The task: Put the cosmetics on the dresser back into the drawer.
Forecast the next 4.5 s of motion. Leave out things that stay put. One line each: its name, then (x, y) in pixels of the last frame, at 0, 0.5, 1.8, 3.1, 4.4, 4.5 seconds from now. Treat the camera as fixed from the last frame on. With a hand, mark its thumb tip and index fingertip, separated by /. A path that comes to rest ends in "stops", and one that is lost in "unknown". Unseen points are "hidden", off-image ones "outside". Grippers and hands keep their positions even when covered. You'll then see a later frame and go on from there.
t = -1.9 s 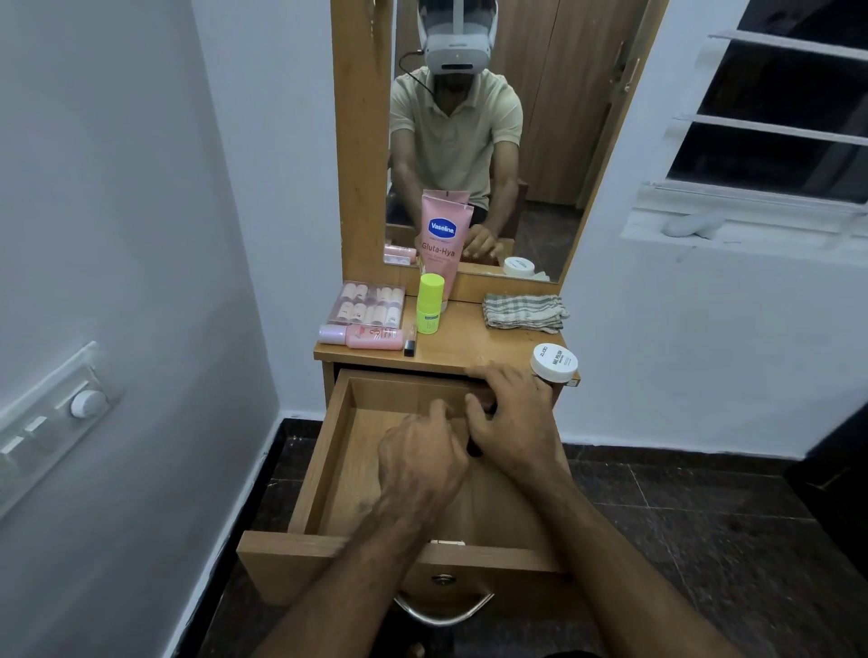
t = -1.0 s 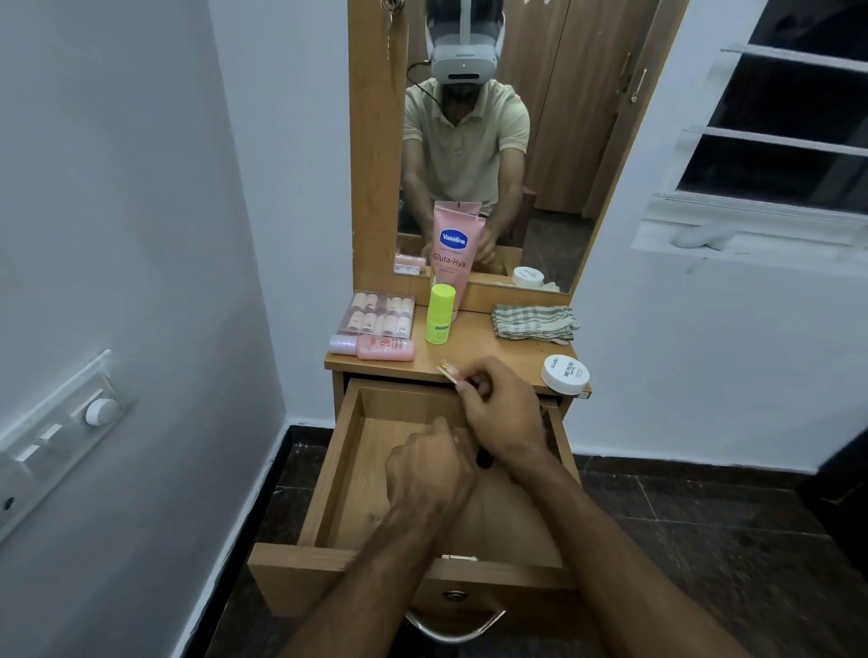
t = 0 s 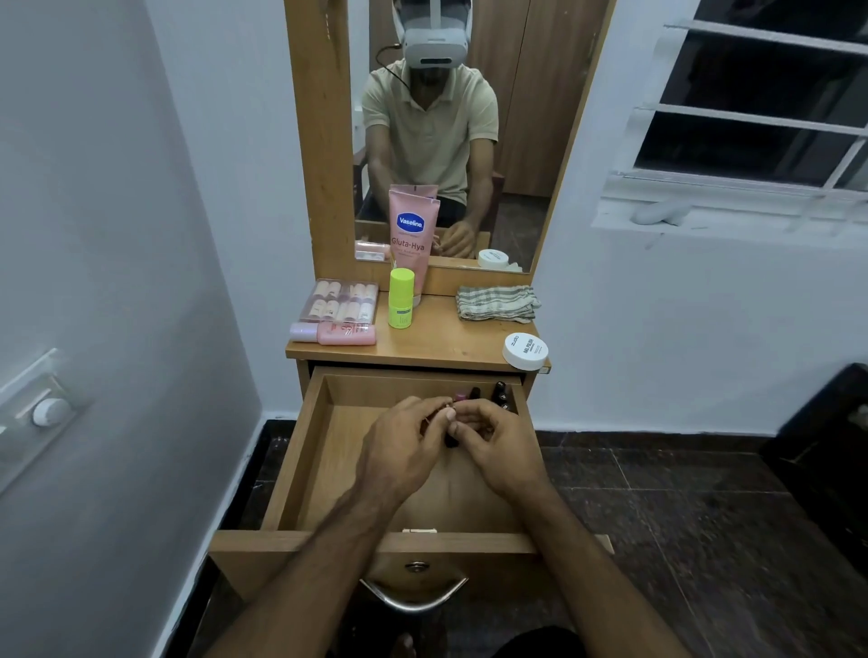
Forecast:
small lip gloss with black cap: (452, 411) (475, 412) (472, 445) stops
neon green bottle: (400, 298) (400, 298) (400, 298) (430, 346) (419, 400) (419, 400)
left hand: (449, 408)/(450, 395) (422, 404)/(427, 389) (428, 408)/(427, 389) (412, 410)/(415, 401) (415, 412)/(396, 383) (415, 409)/(390, 382)
right hand: (451, 424)/(449, 407) (473, 414)/(472, 390) (465, 435)/(469, 412) (429, 337)/(427, 306) (344, 330)/(347, 299) (342, 342)/(342, 313)

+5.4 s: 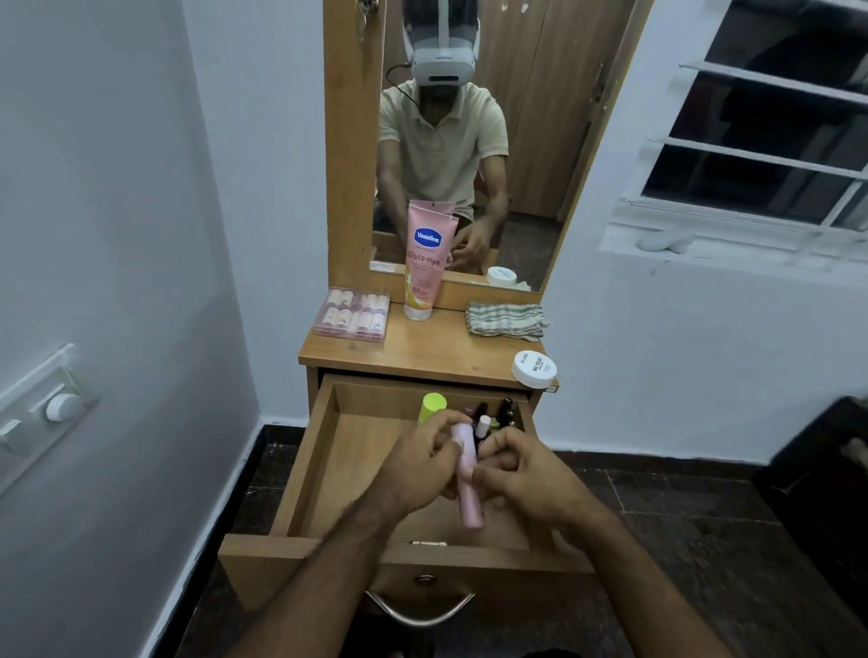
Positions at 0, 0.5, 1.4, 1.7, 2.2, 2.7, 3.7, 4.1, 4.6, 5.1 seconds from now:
pink bottle with lilac cap: (467, 475) (487, 512) (488, 505) stops
clear pack of pale pink tubes: (353, 315) (353, 315) (353, 315) (353, 315) (353, 315) (353, 315) (372, 458) (363, 449) (361, 444) (379, 446)
left hand: (454, 440)/(472, 424) (438, 436)/(436, 408) (443, 444)/(439, 422) (445, 445)/(442, 419) (451, 443)/(438, 417) (380, 375)/(365, 364) (336, 432)/(346, 409) (344, 475)/(339, 445) (345, 459)/(337, 434) (347, 431)/(344, 393)
right hand: (463, 474)/(479, 461) (472, 504)/(486, 490) (510, 451)/(515, 459) (426, 320)/(444, 303) (414, 275)/(443, 260) (366, 337)/(358, 321) (398, 449)/(408, 429) (383, 454)/(386, 435) (388, 467)/(373, 442) (415, 296)/(443, 274)

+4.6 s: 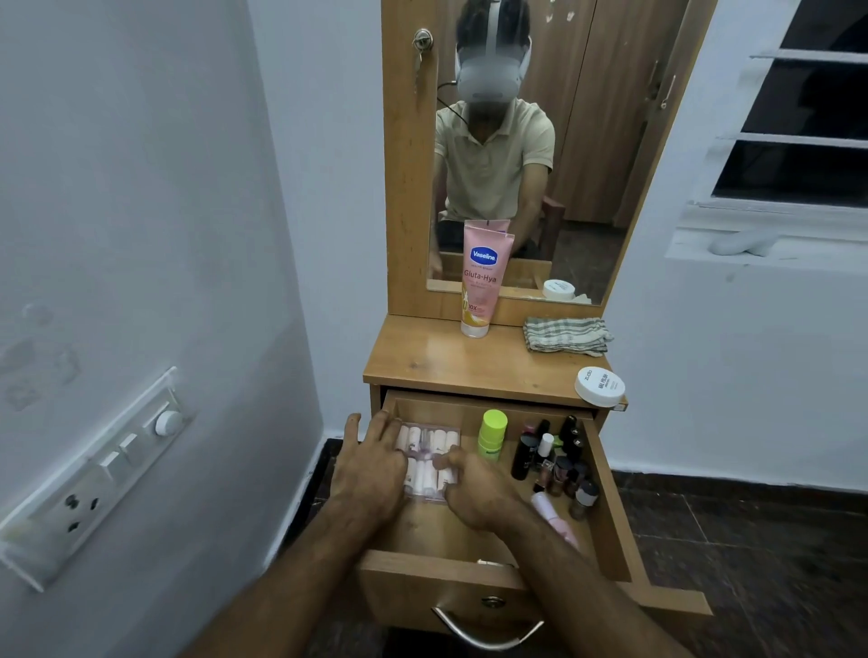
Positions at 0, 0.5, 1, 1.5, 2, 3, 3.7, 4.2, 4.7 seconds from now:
clear pack of pale pink tubes: (425, 461) (444, 465) stops
pink Vaseline tube: (481, 279) (481, 279) (468, 284) (414, 467) (406, 489) (413, 489) (429, 479) stops
round white jar: (599, 385) (599, 385) (599, 385) (599, 385) (599, 385) (599, 385) (543, 420) (490, 491) (500, 510)
left hand: (408, 476)/(400, 450) (411, 448)/(407, 411) (404, 430)/(401, 407) (396, 448)/(401, 429) (395, 481)/(401, 449) (421, 452)/(424, 423) (487, 426)/(486, 416) (476, 461)/(473, 463) (452, 460)/(460, 451)
right hand: (450, 485)/(435, 459) (474, 315)/(501, 292) (461, 304)/(475, 296) (413, 483)/(418, 484) (403, 504)/(418, 506) (529, 386)/(540, 392) (514, 436)/(539, 398) (460, 505)/(477, 466) (481, 512)/(501, 481)

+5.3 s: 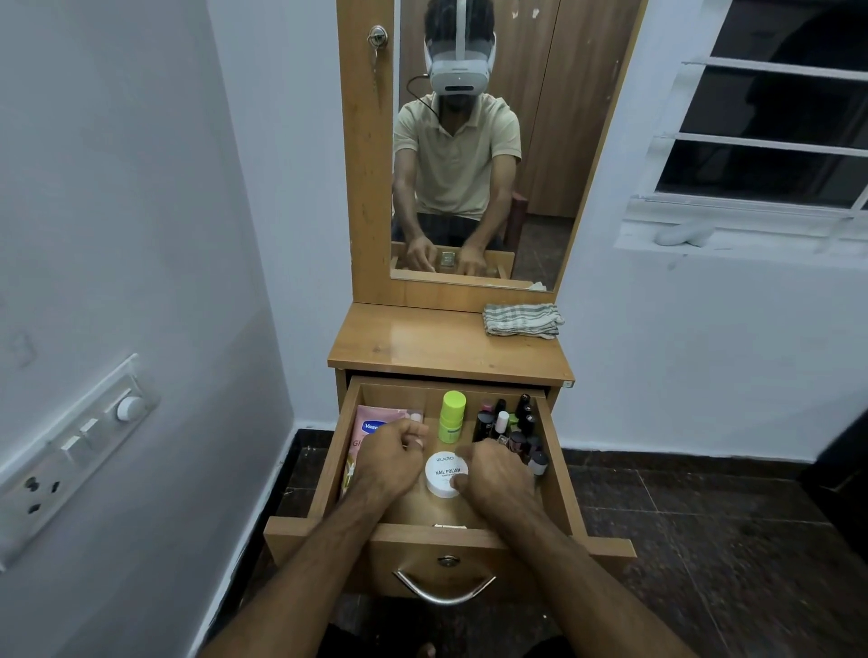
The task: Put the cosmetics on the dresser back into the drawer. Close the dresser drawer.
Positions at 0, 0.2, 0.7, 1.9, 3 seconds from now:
round white jar: (445, 473) (442, 472) (450, 455) (450, 455) hidden
wooden drawer with metal handle: (448, 484) (448, 484) (448, 484) (450, 436) (448, 406)
left hand: (413, 436)/(422, 425) (414, 436)/(423, 425) (421, 433)/(432, 421) (432, 494)/(440, 425) (429, 470)/(428, 399)
right hand: (453, 474)/(464, 449) (443, 484)/(456, 458) (455, 445)/(456, 436) (489, 503)/(490, 441) (473, 460)/(492, 404)

